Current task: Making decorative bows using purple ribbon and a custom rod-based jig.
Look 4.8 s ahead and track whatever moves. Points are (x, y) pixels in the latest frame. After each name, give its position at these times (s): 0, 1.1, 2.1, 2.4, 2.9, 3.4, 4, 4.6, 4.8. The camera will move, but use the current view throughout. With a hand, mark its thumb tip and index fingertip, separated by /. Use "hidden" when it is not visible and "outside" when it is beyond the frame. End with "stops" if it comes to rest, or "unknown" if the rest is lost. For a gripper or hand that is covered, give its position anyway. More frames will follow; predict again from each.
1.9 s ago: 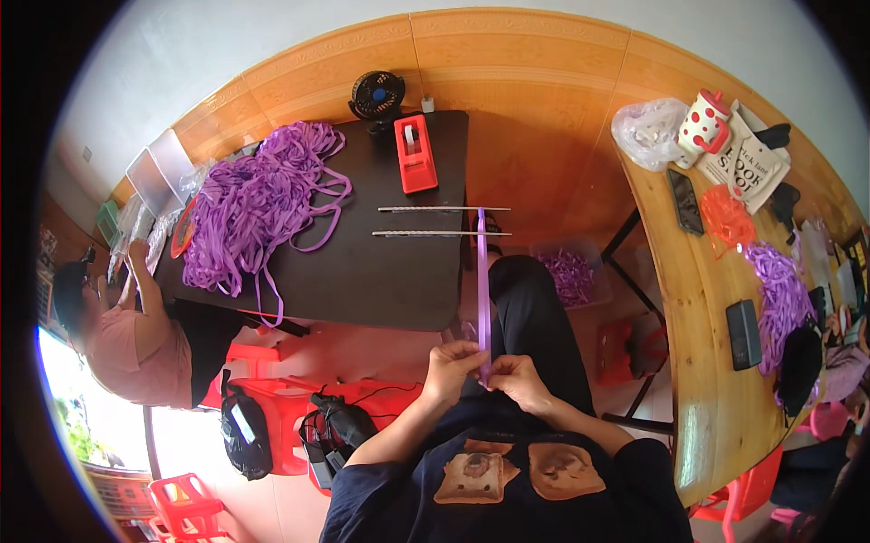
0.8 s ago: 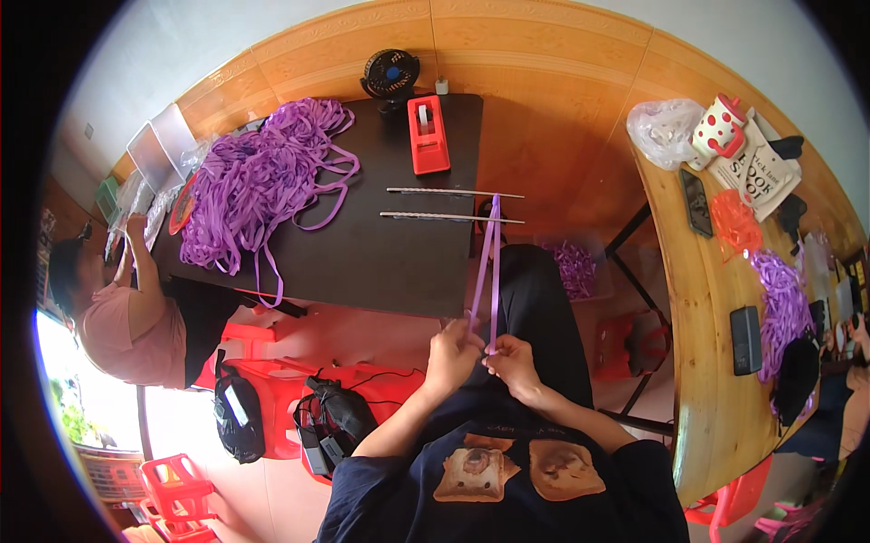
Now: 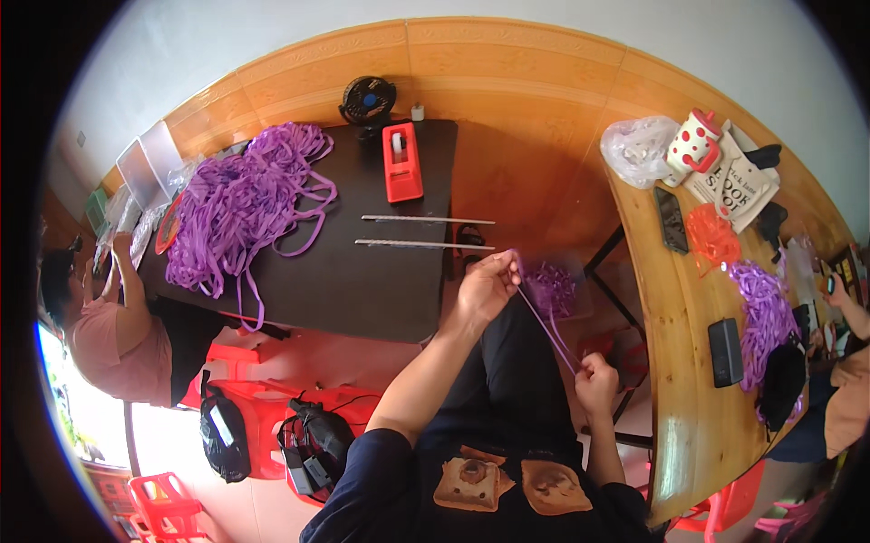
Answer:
purple ribbon strip: (546, 327) (523, 376) (475, 328) (491, 329) (487, 324) (463, 325) (446, 322) (455, 326) (464, 337)
left hand: (511, 262)/(517, 262) (475, 341)/(481, 344) (234, 303)/(242, 305) (237, 306)/(243, 303) (234, 307)/(239, 298) (243, 304)/(252, 309) (254, 305)/(257, 305) (272, 295)/(272, 304) (286, 290)/(283, 298)
right hand: (581, 372)/(581, 367) (576, 345)/(575, 334) (711, 324)/(708, 322) (698, 324)/(694, 319) (691, 321)/(687, 312) (693, 322)/(689, 315) (694, 320)/(689, 319) (698, 319)/(694, 313) (696, 315)/(693, 310)

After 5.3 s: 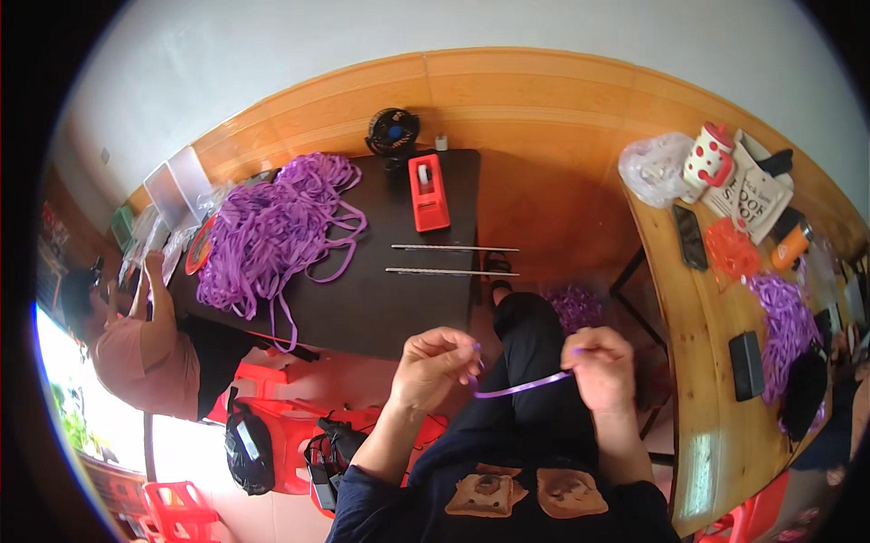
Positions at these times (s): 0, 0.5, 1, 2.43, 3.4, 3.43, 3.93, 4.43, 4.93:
purple ribbon strip: (517, 388) (515, 400) (513, 394) (495, 265) (489, 323) stops
left hand: (463, 349)/(467, 344) (507, 370)/(511, 365) (511, 377)/(514, 377) (492, 286)/(496, 282) (489, 373)/(488, 371) (489, 374)/(489, 372) (485, 377)/(485, 377) (471, 394)/(470, 393) (455, 379)/(449, 373)
right hand: (576, 358)/(582, 347) (529, 375)/(526, 370) (523, 377)/(524, 373) (495, 240)/(492, 234) (483, 400)/(479, 400) (483, 404)/(478, 405) (486, 400)/(489, 405) (488, 379)/(493, 385) (484, 391)/(490, 396)

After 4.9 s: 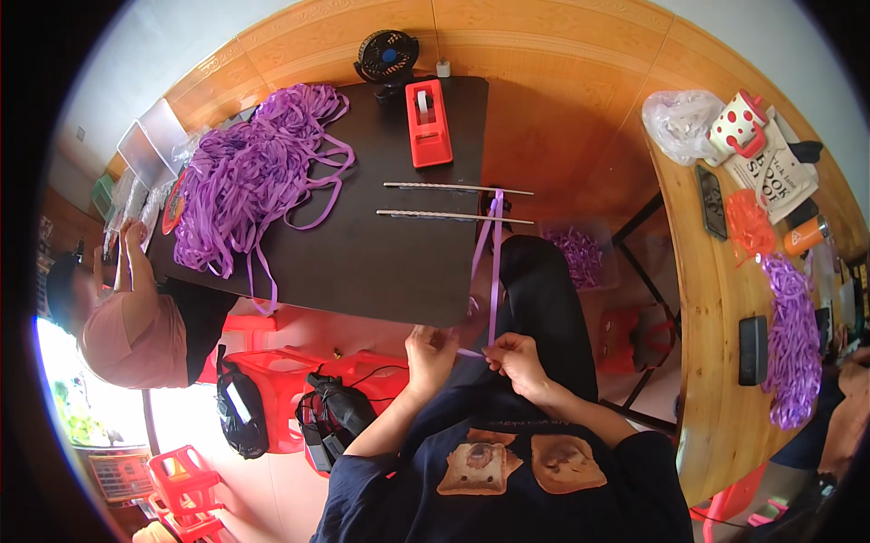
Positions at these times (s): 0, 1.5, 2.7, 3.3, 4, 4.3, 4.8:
purple ribbon strip: (493, 271) (502, 277) (498, 285) (500, 263) (504, 247) (505, 247) (508, 203)
left hand: (452, 332)/(447, 325) (501, 299)/(503, 299) (495, 305)/(494, 300) (496, 308)/(492, 305) (500, 318)/(490, 311) (496, 320)/(486, 299) (514, 302)/(524, 291)
right hand: (484, 347)/(491, 352) (501, 375)/(505, 377) (482, 388)/(492, 387) (539, 311)/(538, 305) (508, 282)/(501, 275) (505, 283)/(502, 275) (515, 172)/(507, 172)

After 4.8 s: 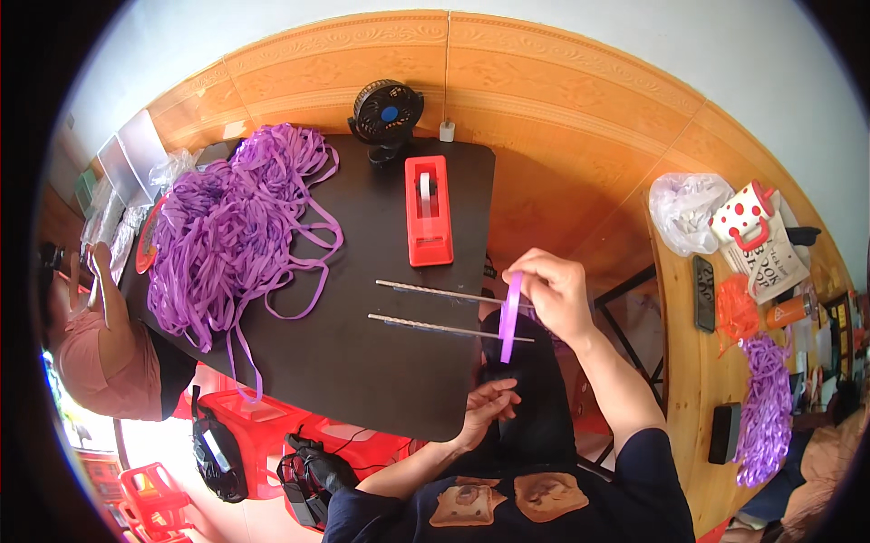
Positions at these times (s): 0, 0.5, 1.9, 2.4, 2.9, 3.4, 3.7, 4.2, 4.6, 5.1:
purple ribbon strip: (510, 316) (501, 298) (497, 327) (498, 325) (491, 344) (489, 349) (490, 348) (495, 347) (511, 341) (500, 314)
left hand: (502, 397)/(513, 384) (501, 339)/(500, 323) (502, 342)/(509, 339) (504, 342)/(510, 336) (489, 390)/(490, 378) (481, 395)/(487, 395) (482, 397)/(487, 396) (481, 418)/(488, 410) (500, 397)/(503, 379) (498, 319)/(493, 298)
right hand: (520, 282)/(512, 282) (500, 272)/(500, 279) (495, 396)/(501, 378) (488, 402)/(493, 387) (481, 437)/(481, 411) (491, 432)/(492, 406) (504, 388)/(499, 378) (494, 389)/(491, 384) (515, 338)/(516, 332) (492, 285)/(492, 290)

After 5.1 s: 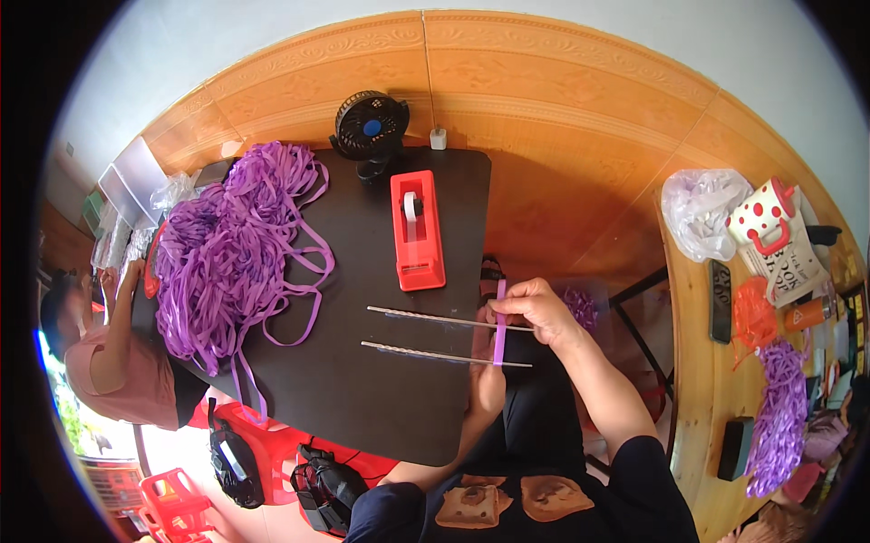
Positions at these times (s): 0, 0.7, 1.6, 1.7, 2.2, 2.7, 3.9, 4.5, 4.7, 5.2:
piece of clear tape: hidden hidden hidden hidden hidden hidden (429, 255) (468, 271) (508, 327) (500, 334)
left hand: (498, 338)/(494, 315) (492, 336)/(499, 324) (504, 365)/(506, 349) (498, 363)/(508, 355) (451, 344)/(507, 347) (455, 348)/(515, 349) (464, 353)/(510, 340) (458, 352)/(516, 349) (457, 356)/(513, 351) (456, 359)/(511, 353)
right hand: (492, 303)/(491, 308) (508, 344)/(504, 327) (495, 368)/(488, 374) (494, 368)/(486, 376) (527, 356)/(521, 357) (441, 244)/(448, 251) (428, 270)/(432, 281) (476, 285)/(480, 290) (517, 329)/(519, 336) (506, 340)/(508, 340)

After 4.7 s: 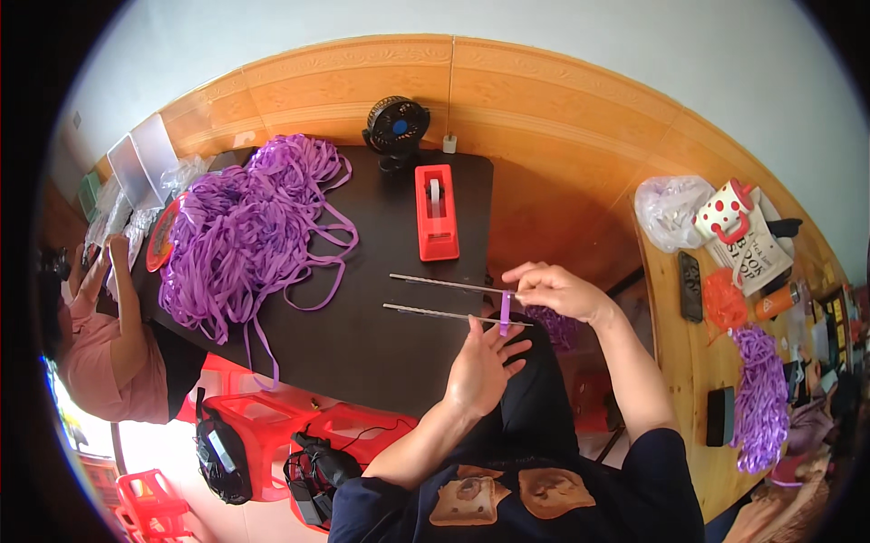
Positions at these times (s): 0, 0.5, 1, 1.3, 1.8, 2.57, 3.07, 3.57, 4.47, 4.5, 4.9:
right hand: (519, 295)/(520, 303) (507, 311)/(508, 312) (498, 313)/(510, 315) (498, 310)/(514, 306) (515, 314)/(516, 315) (498, 315)/(486, 311) (518, 309)/(513, 281) (506, 309)/(510, 275) (508, 303)/(500, 280) (507, 305)/(500, 281) (521, 306)/(494, 273)

